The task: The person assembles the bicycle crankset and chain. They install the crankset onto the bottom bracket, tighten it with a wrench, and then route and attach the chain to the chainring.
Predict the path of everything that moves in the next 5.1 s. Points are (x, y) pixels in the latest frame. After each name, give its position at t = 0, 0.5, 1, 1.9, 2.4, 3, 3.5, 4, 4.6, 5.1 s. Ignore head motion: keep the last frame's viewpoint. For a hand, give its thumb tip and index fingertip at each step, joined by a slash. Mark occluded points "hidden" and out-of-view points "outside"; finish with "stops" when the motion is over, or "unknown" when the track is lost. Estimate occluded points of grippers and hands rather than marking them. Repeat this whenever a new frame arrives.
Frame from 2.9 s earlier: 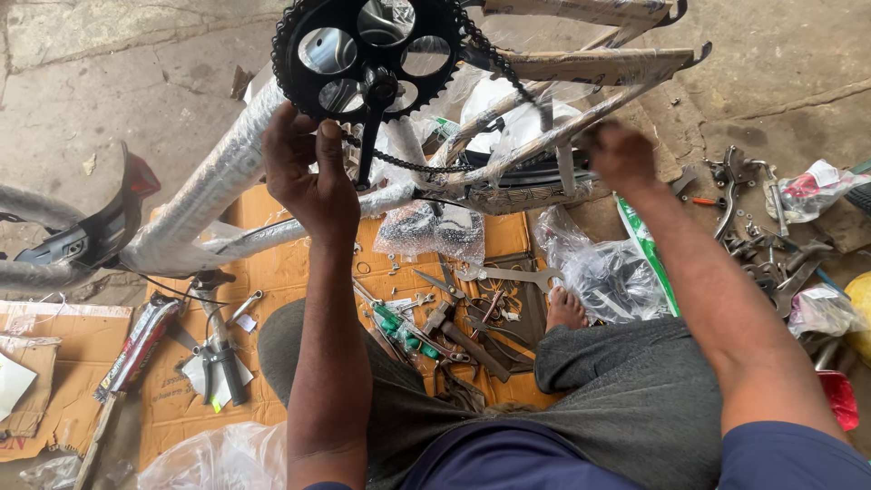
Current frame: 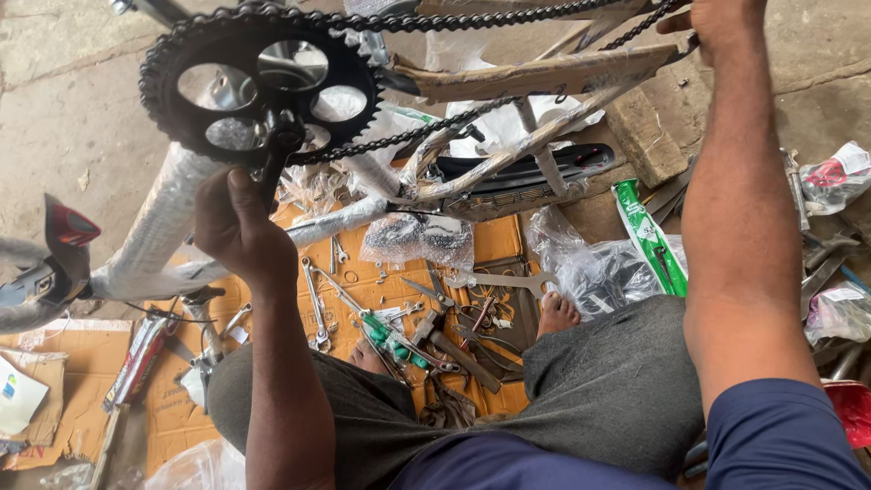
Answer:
black crankset with chainring: (265, 93) (308, 78) (396, 58) (478, 37) (488, 35) (492, 36) (482, 39) (460, 46) (468, 42) (410, 56)
bicycle chain: (408, 23) (454, 19) (441, 27) (381, 63) (381, 63) (381, 63) (381, 63) (381, 63) (381, 63) (522, 11)
left hand: (234, 172)/(248, 173) (258, 179)/(259, 181) (283, 173)/(301, 165) (279, 182)/(287, 175) (227, 178)/(216, 168) (244, 178)/(231, 170) (225, 180)/(218, 178) (222, 186)/(219, 186) (293, 186)/(317, 185) (277, 183)/(276, 178)

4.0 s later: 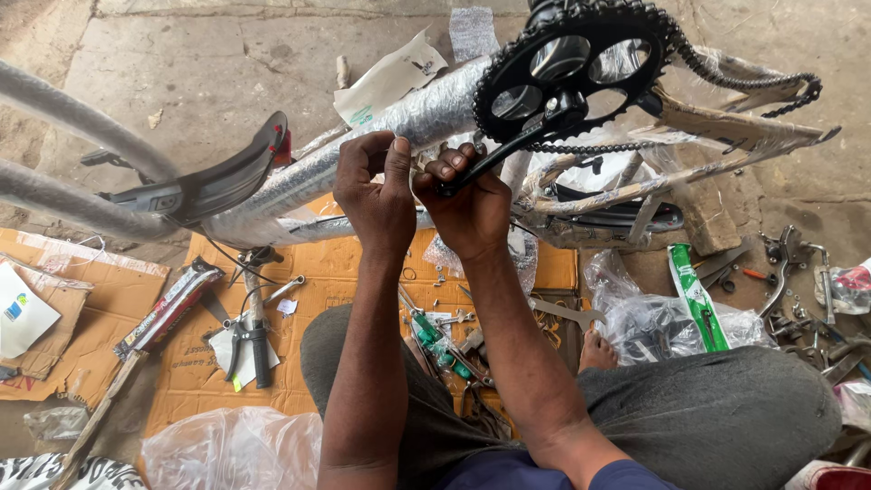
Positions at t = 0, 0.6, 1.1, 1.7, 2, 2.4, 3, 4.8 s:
black crankset with chainring: (566, 82) (568, 85) (539, 80) (522, 79) (512, 76) (492, 70) (501, 71) (605, 83)
bicycle chain: (685, 52) (685, 52) (664, 63) (602, 72) (592, 69) (593, 39) (582, 72) (578, 33)
left hand: (400, 141)/(393, 141) (449, 160)/(464, 165) (448, 152)/(442, 148) (469, 160)/(451, 149) (468, 161)/(455, 152) (489, 163)/(481, 158) (597, 137)/(612, 124) unknown
right hand: (482, 151)/(471, 155) (508, 184)/(502, 177) (819, 87)/(836, 76) (771, 109)/(773, 95) (787, 102)/(791, 94) (811, 107)/(799, 108) (787, 88)/(788, 88) (839, 70)/(817, 86)

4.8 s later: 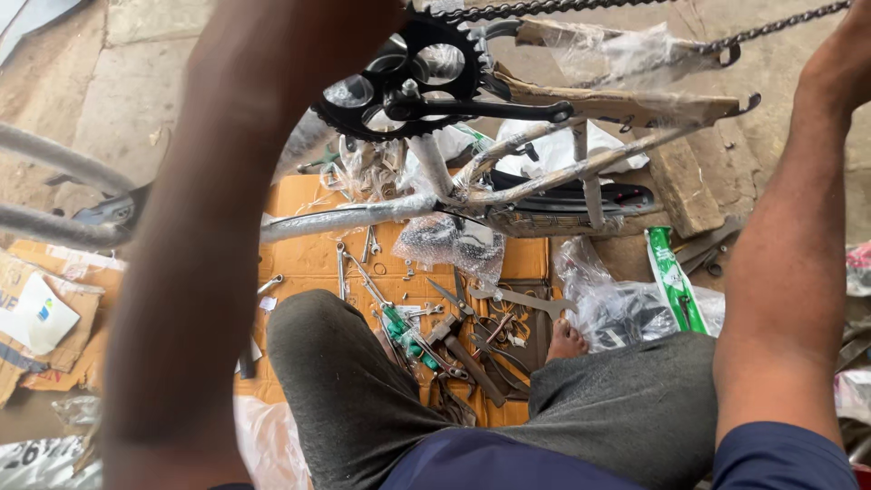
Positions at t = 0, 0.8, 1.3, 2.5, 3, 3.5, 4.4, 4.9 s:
bicycle chain: (524, 10) (575, 37) (558, 29) (507, 48) (527, 92) (543, 128) (288, 54) (288, 54)
right hand: (840, 10)/(815, 32) (792, 57)/(792, 48) (828, 44)/(802, 61) (751, 45)/(757, 38) unknown

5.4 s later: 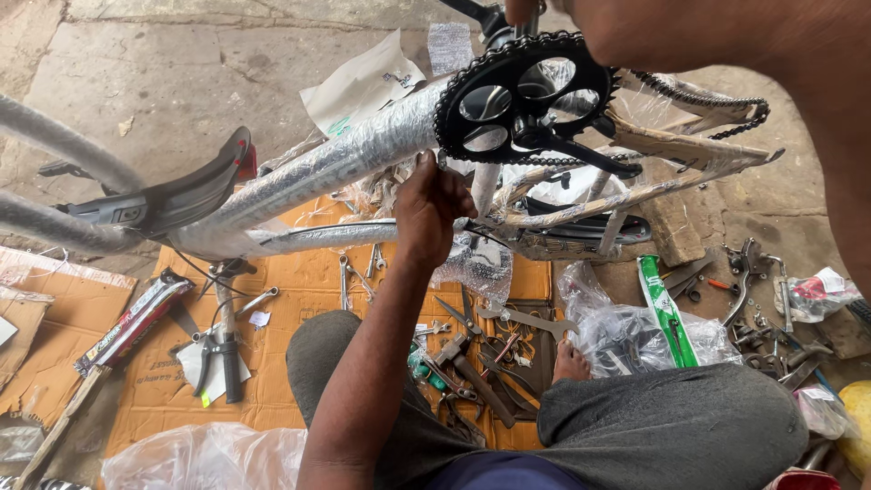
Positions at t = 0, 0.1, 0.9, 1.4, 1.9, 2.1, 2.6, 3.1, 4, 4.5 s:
left hand: (425, 158)/(442, 184) (426, 165)/(445, 177) (426, 179)/(440, 185) (428, 175)/(437, 174) (432, 175)/(444, 172) (432, 169)/(450, 185) (436, 171)/(445, 176) (430, 163)/(450, 181) (431, 159)/(449, 179) (456, 203)/(452, 205)

